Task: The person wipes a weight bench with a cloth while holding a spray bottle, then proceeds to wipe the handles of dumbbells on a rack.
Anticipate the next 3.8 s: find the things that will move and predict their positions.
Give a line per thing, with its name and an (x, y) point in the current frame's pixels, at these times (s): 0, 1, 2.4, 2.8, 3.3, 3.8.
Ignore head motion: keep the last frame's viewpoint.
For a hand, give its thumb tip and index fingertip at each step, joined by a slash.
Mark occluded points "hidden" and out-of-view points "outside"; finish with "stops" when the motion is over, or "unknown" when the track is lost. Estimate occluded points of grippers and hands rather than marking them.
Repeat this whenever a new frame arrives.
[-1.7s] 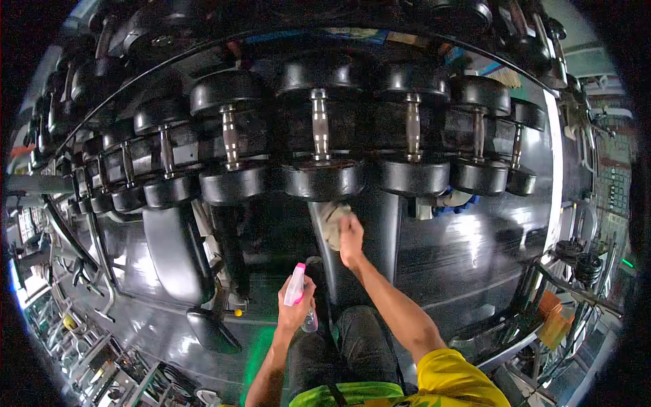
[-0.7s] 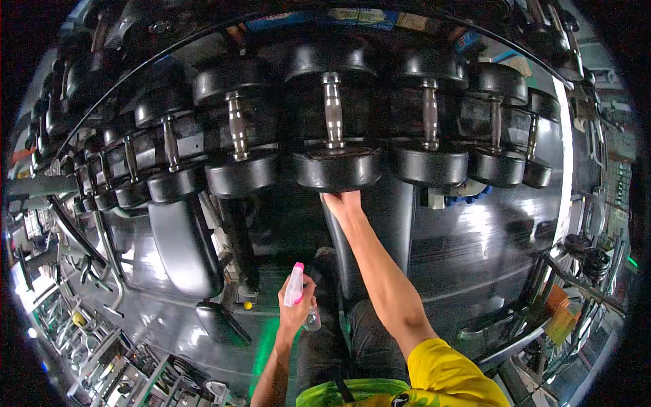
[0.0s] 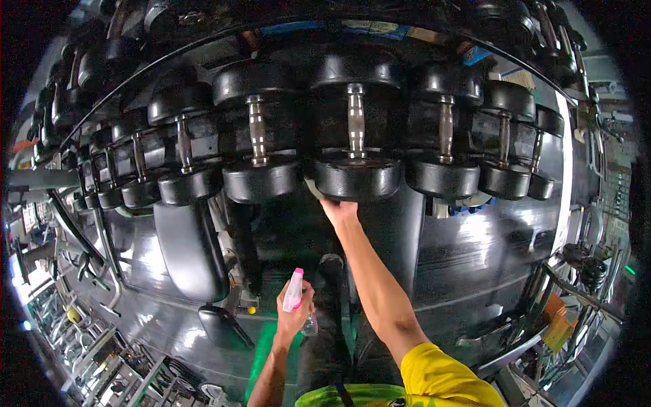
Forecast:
clear spray bottle with pink nozzle: (297, 296) (304, 313) outside (391, 404) (379, 372) (386, 398)
khaki cleaning cloth: (313, 189) (440, 283) (536, 304) (506, 332) (441, 375) (452, 380)
left hand: (311, 290)/(309, 288) (326, 311)/(321, 307) (437, 400)/(427, 400) (406, 395)/(400, 394) (395, 367)/(390, 363) (398, 391)/(393, 391)
right hand: (350, 174)/(341, 169) (468, 286)/(457, 266) (550, 304)/(543, 289) (524, 331)/(521, 314) (459, 375)/(454, 362) (466, 380)/(462, 370)

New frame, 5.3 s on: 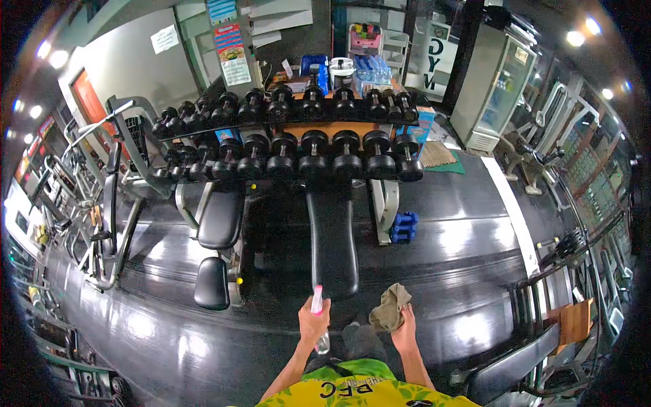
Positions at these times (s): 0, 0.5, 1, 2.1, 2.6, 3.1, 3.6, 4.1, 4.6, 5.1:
clear spray bottle with pink nozzle: (318, 310) (324, 263) (328, 216) (313, 242) (315, 231) (319, 229) (317, 232) stops
khaki cleaning cloth: (390, 308) (393, 277) (397, 216) (310, 188) (340, 184) (305, 189) (357, 191) (356, 196) (329, 183) (334, 188)
left hand: (328, 300)/(324, 307) (332, 254)/(330, 260) (335, 209)/(333, 213) (320, 241)/(318, 241) (320, 230)/(319, 229) (325, 229)/(324, 227) (322, 232)/(322, 230) stops
right hand: (400, 310)/(400, 299) (410, 271)/(401, 265) (397, 219)/(399, 209) (310, 191)/(305, 187) (343, 187)/(342, 183) (313, 192)/(306, 190) (357, 192)/(358, 190) (355, 200)/(358, 200) (323, 185)/(320, 181) (340, 192)/(334, 188)

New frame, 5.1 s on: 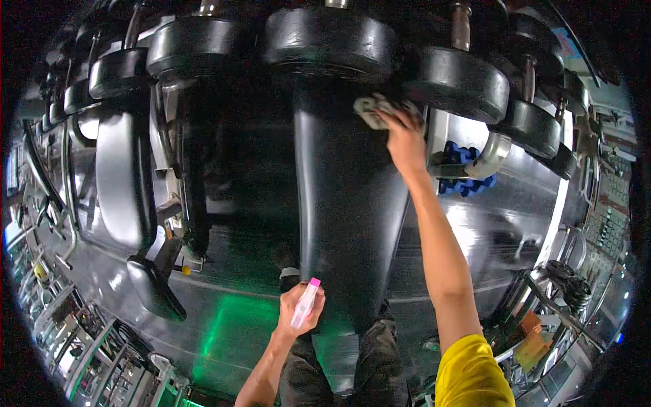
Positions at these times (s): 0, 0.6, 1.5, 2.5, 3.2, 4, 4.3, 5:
clear spray bottle with pink nozzle: (305, 304) (315, 318) (299, 339) (305, 336) (317, 334) (311, 335) (303, 335) (308, 342)
khaki cleaning cloth: (380, 112) (359, 119) (395, 142) (377, 125) (359, 155) (356, 177) (373, 175) (389, 191)
left hand: (321, 297)/(319, 293) (331, 310)/(328, 305) (315, 328)/(313, 325) (320, 326)/(319, 322) (334, 325)/(331, 321) (328, 328)/(329, 326) (321, 329)/(320, 327) (327, 337)/(325, 335)
right hand: (394, 128)/(380, 112) (371, 134)/(351, 123) (408, 159)/(400, 145) (389, 135)/(383, 113) (377, 161)/(361, 150) (371, 184)/(352, 178) (382, 183)/(369, 171) (403, 203)/(392, 191)

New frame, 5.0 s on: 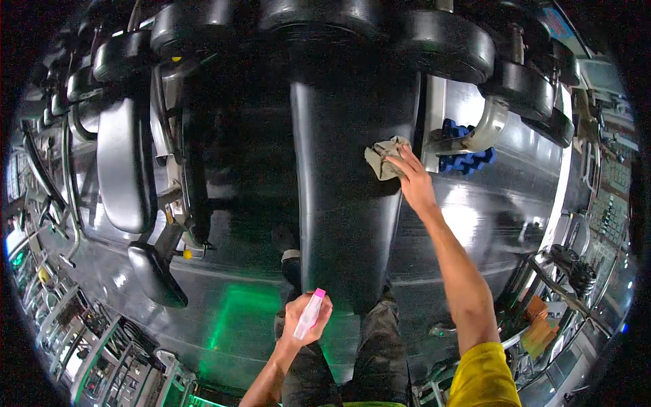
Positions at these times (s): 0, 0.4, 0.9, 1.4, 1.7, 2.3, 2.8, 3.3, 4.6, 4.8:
clear spray bottle with pink nozzle: (309, 314) (317, 317) (313, 316) (312, 308) (304, 301) (292, 303) (282, 308) (294, 305) (322, 300) (322, 302)
khaki cleaning cloth: (388, 158) (295, 153) (360, 136) (382, 78) (309, 62) (295, 106) (296, 75) (336, 168) (414, 89) (404, 110)
left hand: (329, 309)/(326, 305) (337, 314)/(335, 308) (334, 310)/(331, 306) (332, 304)/(329, 298) (324, 296)/(320, 290) (312, 295)/(309, 290) (300, 302)/(296, 296) (315, 298)/(312, 292) (339, 294)/(337, 289) (340, 292)/(338, 291)
right hand: (402, 171)/(390, 158) (291, 164)/(282, 159) (369, 143)/(360, 127) (396, 98)/(388, 80) (319, 69)/(311, 58) (283, 110)/(280, 106) (285, 75)/(284, 74) (358, 169)/(345, 157) (416, 77)/(422, 76) (408, 128)/(410, 117)

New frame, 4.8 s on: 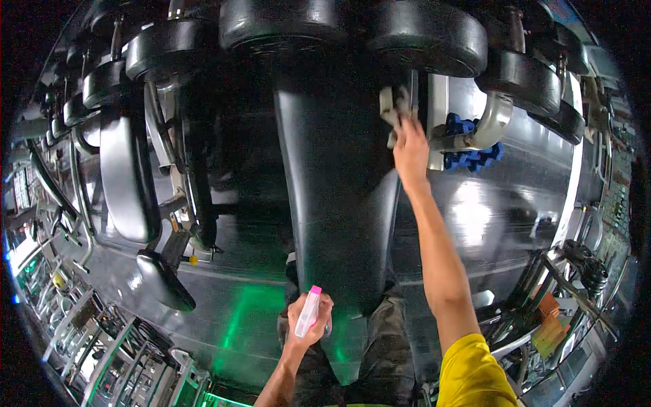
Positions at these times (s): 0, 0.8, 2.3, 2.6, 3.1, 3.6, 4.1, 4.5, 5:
clear spray bottle with pink nozzle: (309, 312) (278, 322) (300, 345) (300, 347) (285, 348) (287, 351) (281, 354) (277, 353) (292, 362)
khaki cleaning cloth: (396, 110) (313, 158) (381, 163) (312, 179) (368, 189) (387, 206) (337, 223) (314, 232) (335, 243)
left hand: (327, 303)/(325, 302) (297, 319)/(295, 316) (317, 339)/(315, 337) (317, 340)/(315, 338) (302, 343)/(301, 341) (304, 347)/(303, 347) (297, 353)/(295, 351) (291, 352)/(290, 350) (307, 358)/(306, 358)
right hand: (401, 129)/(402, 118) (330, 168)/(312, 160) (386, 175)/(375, 163) (307, 195)/(296, 185) (357, 201)/(353, 189) (381, 221)/(372, 211) (345, 238)/(330, 235) (306, 246)/(300, 242) (324, 256)/(317, 249)

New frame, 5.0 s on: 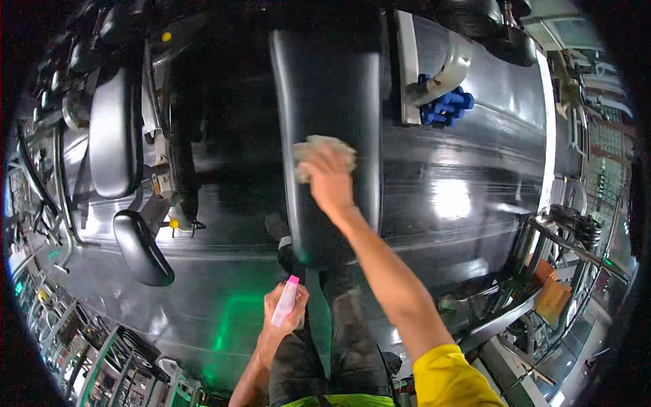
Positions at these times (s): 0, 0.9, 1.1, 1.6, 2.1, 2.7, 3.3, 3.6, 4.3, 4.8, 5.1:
clear spray bottle with pink nozzle: (286, 302) (312, 331) (308, 336) (302, 338) (300, 336) (300, 335) (300, 336) (300, 336) (296, 335) (294, 337) (291, 339)
khaki cleaning cloth: (324, 157) (332, 180) (368, 175) (310, 194) (307, 193) (322, 193) (345, 200) (319, 213) (348, 202) (324, 252) (325, 276)
left hand: (305, 294)/(303, 294) (327, 324)/(326, 321) (322, 331)/(320, 328) (317, 334)/(314, 330) (314, 332)/(312, 328) (315, 331)/(314, 328) (313, 333)/(312, 329) (315, 333)/(313, 330) (310, 333)/(309, 330) (307, 334)/(308, 331) (306, 336)/(305, 334)
right hand: (314, 172)/(307, 165) (340, 195)/(326, 192) (372, 190)/(361, 179) (320, 209)/(305, 206) (306, 210)/(295, 202) (314, 207)/(308, 200) (339, 213)/(335, 202) (323, 224)/(314, 220) (350, 216)/(340, 208) (323, 266)/(313, 260) (327, 287)/(318, 284)

